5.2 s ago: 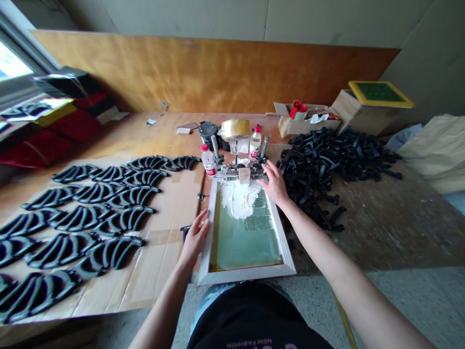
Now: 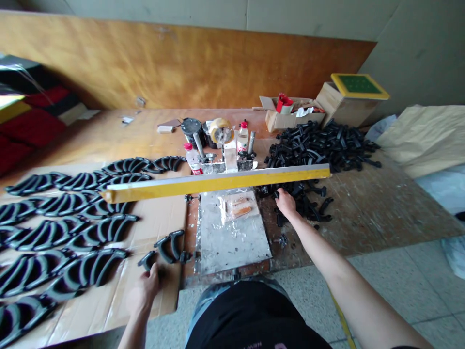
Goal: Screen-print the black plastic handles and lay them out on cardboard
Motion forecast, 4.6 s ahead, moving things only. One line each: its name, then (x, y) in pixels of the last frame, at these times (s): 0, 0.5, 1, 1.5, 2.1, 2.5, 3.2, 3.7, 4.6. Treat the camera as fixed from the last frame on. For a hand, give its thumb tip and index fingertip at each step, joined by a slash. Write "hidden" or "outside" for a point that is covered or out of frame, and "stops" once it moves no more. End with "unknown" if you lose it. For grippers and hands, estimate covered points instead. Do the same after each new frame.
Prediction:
screen-printing frame with green mesh: (227, 179) (227, 179) (236, 218) (236, 224) (236, 224) (233, 209) (228, 178) stops
small squeegee: (230, 159) (230, 159) (230, 159) (230, 197) (233, 205) (230, 161) (230, 161) (230, 161) (231, 186)
black plastic handle: (156, 249) (147, 258) stops
black plastic handle: (277, 194) (233, 207) hidden hidden hidden hidden (145, 262) (139, 273) (139, 273)
right hand: (279, 199)/(280, 192) (241, 202)/(246, 204) (248, 194)/(249, 187) (236, 197)/(234, 198) (234, 207)/(229, 205) (266, 167)/(265, 164) (269, 206)/(265, 208) (253, 202)/(250, 198) (233, 189)/(231, 188)

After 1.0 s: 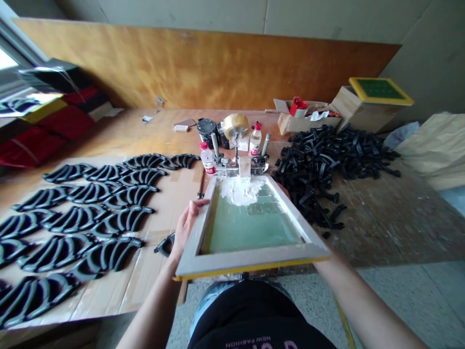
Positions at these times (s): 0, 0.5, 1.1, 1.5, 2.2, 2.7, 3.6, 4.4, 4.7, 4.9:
screen-printing frame with green mesh: (248, 217) (246, 223) (246, 223) (245, 209) (243, 178) (243, 178) (243, 178) (247, 227) (247, 198) (247, 180)
small squeegee: (245, 168) (243, 196) (245, 205) (243, 161) (243, 161) (243, 161) (244, 186) (241, 179) (242, 161) (242, 161)
black plastic handle: hidden hidden hidden hidden hidden (260, 203) hidden hidden hidden (247, 205)
left hand: (195, 202)/(208, 204) (215, 223)/(211, 217) (214, 222)/(209, 215) unknown
right hand: (259, 195)/(260, 188) (247, 198)/(245, 198) (245, 207)/(240, 204) (278, 169)/(276, 166) (279, 208)/(274, 210) (264, 203)/(260, 199) (245, 189)/(242, 188) (244, 183)/(238, 169) (275, 169)/(273, 166) (254, 206)/(252, 200)

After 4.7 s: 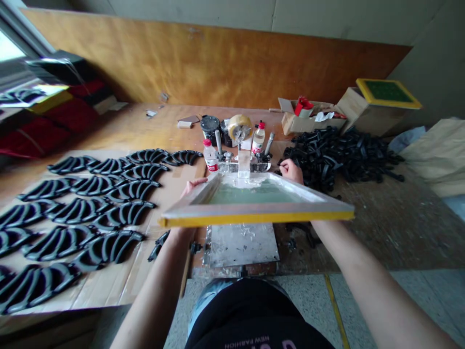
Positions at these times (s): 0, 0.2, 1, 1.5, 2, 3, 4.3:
screen-printing frame with green mesh: (250, 197) (250, 179) (247, 171) (247, 171) (248, 223) (246, 219) (255, 172)
small squeegee: (244, 162) (244, 162) (244, 162) (244, 162) (244, 162) (244, 205) (243, 157)
black plastic handle: hidden (248, 204) (146, 267) (145, 271) stops
black plastic handle: hidden hidden (287, 218) (242, 204) hidden hidden (248, 204)
left hand: (191, 181)/(205, 182) (203, 184)/(211, 183) (159, 264)/(163, 278) (187, 192)/(191, 193) (202, 215)/(209, 212) (214, 226)/(212, 219) (191, 180)/(203, 178)
right hand: (278, 169)/(276, 165) (255, 206)/(254, 199) (293, 222)/(290, 219) (248, 210)/(240, 204) (276, 186)/(275, 181) (251, 206)/(244, 207) (256, 207)/(253, 201)

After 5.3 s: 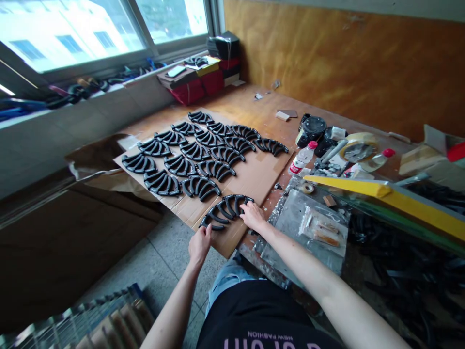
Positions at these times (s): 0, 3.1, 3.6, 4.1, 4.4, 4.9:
screen-printing frame with green mesh: (378, 192) (378, 192) (389, 219) (332, 261) (316, 249) (316, 249)
small squeegee: (393, 197) (393, 197) (393, 197) (393, 197) (357, 210) (341, 230)
black plastic handle: (240, 205) hidden hidden (286, 164) stops
black plastic handle: (232, 207) hidden hidden (280, 162) stops
black plastic handle: (225, 210) hidden hidden (275, 160) stops
black plastic handle: (219, 215) hidden hidden (271, 159) stops
black plastic handle: (212, 223) hidden hidden (267, 159) stops
black plastic handle: hidden (394, 278) (327, 229) hidden hidden hidden
left hand: (211, 225)/(212, 235) (268, 211)/(263, 201) (324, 174)/(320, 180) (299, 216)/(290, 210) (289, 223)/(279, 209) (286, 223)/(279, 210)
right hand: (240, 215)/(239, 208) (375, 272)/(373, 268) (317, 234)/(316, 226) unknown

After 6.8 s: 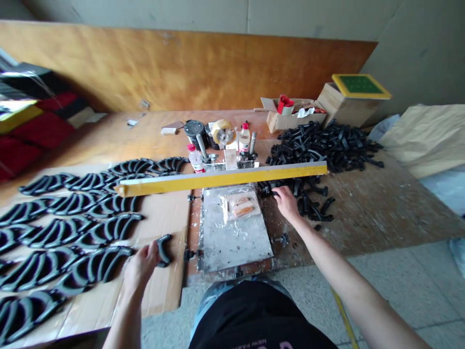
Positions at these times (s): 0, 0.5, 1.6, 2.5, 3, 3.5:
small squeegee: (230, 160) (230, 160) (236, 209) (233, 159) stops
black plastic handle: (272, 193) (234, 204) hidden (230, 205) (192, 229) (139, 263)
black plastic handle: hidden hidden hidden hidden (304, 203) (258, 201)
left hand: (160, 235)/(162, 244) (168, 185)/(188, 187) (205, 229)/(202, 220) (215, 212)/(223, 213) unknown
right hand: (276, 197)/(271, 191) (246, 208)/(239, 206) (239, 209)/(235, 212) (237, 215)/(235, 212) (305, 200)/(307, 196) (268, 202)/(265, 196)

